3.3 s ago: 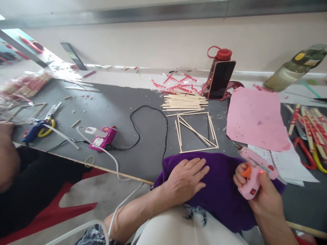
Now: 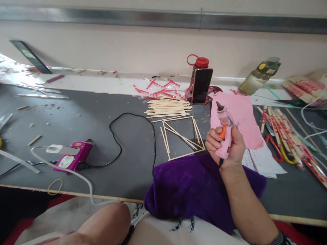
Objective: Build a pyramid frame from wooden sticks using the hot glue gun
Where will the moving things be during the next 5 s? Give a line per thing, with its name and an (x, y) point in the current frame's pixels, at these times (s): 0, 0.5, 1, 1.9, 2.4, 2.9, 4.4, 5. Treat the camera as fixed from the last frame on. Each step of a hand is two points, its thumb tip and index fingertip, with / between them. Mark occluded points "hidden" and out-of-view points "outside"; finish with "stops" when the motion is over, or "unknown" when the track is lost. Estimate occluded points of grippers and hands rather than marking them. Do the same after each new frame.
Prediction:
pink hot glue gun: (225, 131) (227, 130) (229, 129) (228, 131) (230, 128) (219, 128) (215, 126) (215, 124)
right hand: (236, 127)/(221, 133) (237, 129)/(223, 133) (239, 127)/(225, 133) (238, 128)/(224, 133) (239, 127)/(224, 132) (225, 123)/(216, 126) (217, 120)/(212, 122) (217, 122)/(210, 122)

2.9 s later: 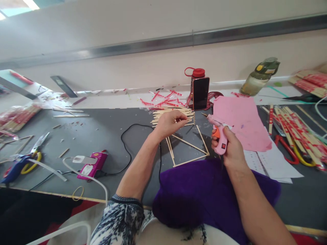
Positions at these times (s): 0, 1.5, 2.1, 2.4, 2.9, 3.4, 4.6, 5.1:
pink hot glue gun: (220, 132) (217, 130) (216, 129) (216, 127) (215, 130) stops
left hand: (186, 121)/(187, 122) (187, 123)/(187, 124) (189, 124)/(188, 125) (188, 124)/(188, 125) (188, 124)/(189, 126) (188, 124)/(191, 122) stops
right hand: (224, 127)/(216, 130) (218, 125)/(214, 127) (217, 126)/(211, 127) (227, 121)/(211, 125) (212, 129)/(209, 130) (209, 130)/(207, 131) stops

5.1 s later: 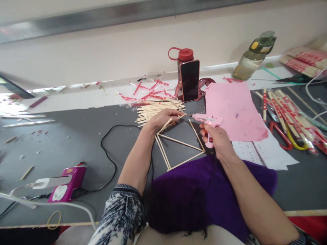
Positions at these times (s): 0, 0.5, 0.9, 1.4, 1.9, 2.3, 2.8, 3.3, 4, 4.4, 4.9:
right hand: (204, 124)/(201, 128) (204, 124)/(201, 128) (203, 125)/(201, 129) (203, 125)/(201, 129) (207, 123)/(201, 126) (204, 125)/(203, 132) (205, 125)/(202, 132) (204, 126)/(206, 136) (205, 125)/(201, 133) (203, 126)/(207, 134) (210, 120)/(201, 125)

